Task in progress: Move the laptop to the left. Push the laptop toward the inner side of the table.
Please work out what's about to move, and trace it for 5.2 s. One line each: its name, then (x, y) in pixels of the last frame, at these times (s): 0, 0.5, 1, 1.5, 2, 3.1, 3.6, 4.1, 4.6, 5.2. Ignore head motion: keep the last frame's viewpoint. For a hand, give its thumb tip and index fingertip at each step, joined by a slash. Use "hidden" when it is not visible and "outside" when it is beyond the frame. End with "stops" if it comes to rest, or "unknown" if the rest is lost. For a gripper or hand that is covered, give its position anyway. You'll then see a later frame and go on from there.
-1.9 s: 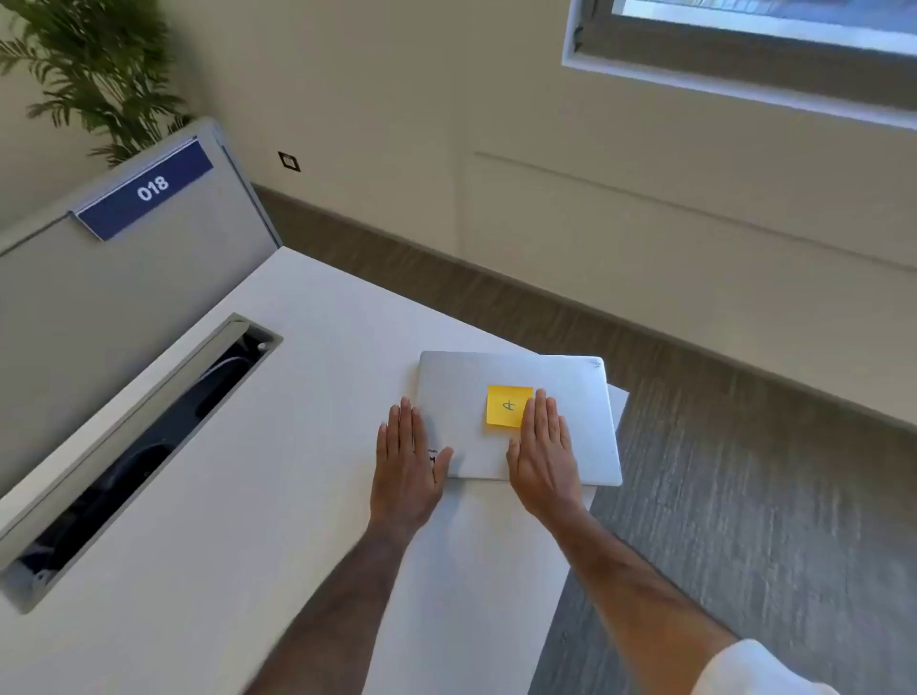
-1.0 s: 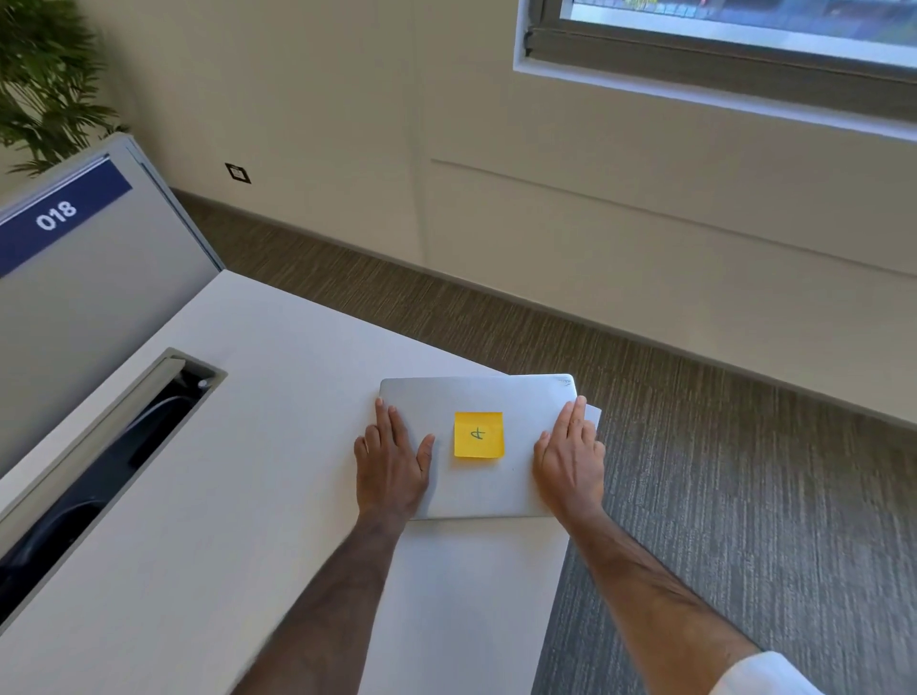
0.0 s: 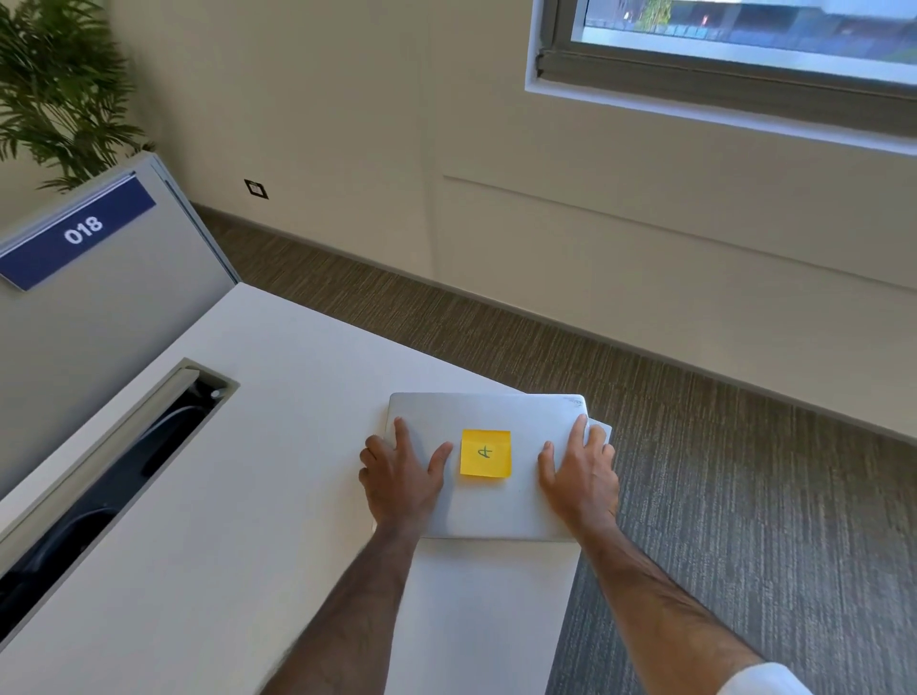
silver laptop with yellow sticky note: (491, 463) (492, 475) (450, 492) (352, 549) outside outside outside outside outside outside
left hand: (446, 447)/(398, 432) (449, 453)/(386, 428) (401, 474)/(336, 449) (289, 539)/(214, 520) outside outside outside outside outside outside
right hand: (549, 450)/(586, 425) (552, 453)/(586, 425) (509, 466)/(544, 435) (413, 512)/(452, 471) (266, 637)/(313, 571) outside outside outside outside outside

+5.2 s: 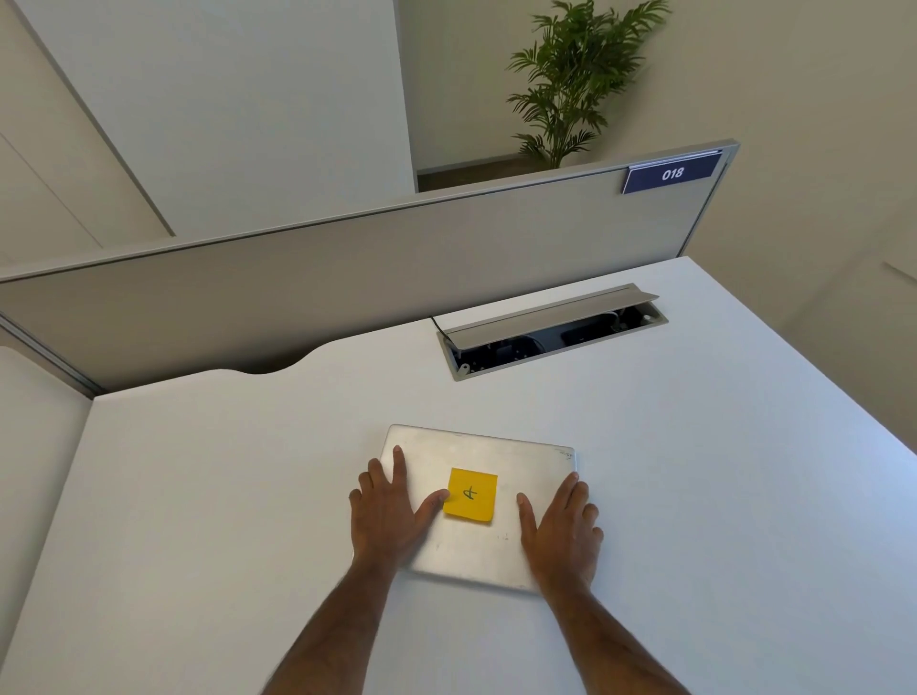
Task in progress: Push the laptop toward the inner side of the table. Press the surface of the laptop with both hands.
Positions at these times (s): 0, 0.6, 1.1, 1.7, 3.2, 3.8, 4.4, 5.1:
silver laptop with yellow sticky note: (474, 504) (473, 506) (470, 509) (447, 505) (449, 513) stops
left hand: (441, 487)/(392, 451) (442, 473)/(390, 460) (435, 476)/(377, 457) (402, 489)/(336, 493) (394, 503)/(341, 504) (393, 504)/(341, 502) (412, 503)/(375, 479) (431, 491)/(405, 459)
right hand: (522, 501)/(574, 488) (519, 492)/(575, 482) (516, 487)/(566, 469) (482, 463)/(518, 428) (486, 474)/(524, 444) (488, 474)/(523, 444) (469, 487)/(473, 447) (451, 485)/(452, 445)

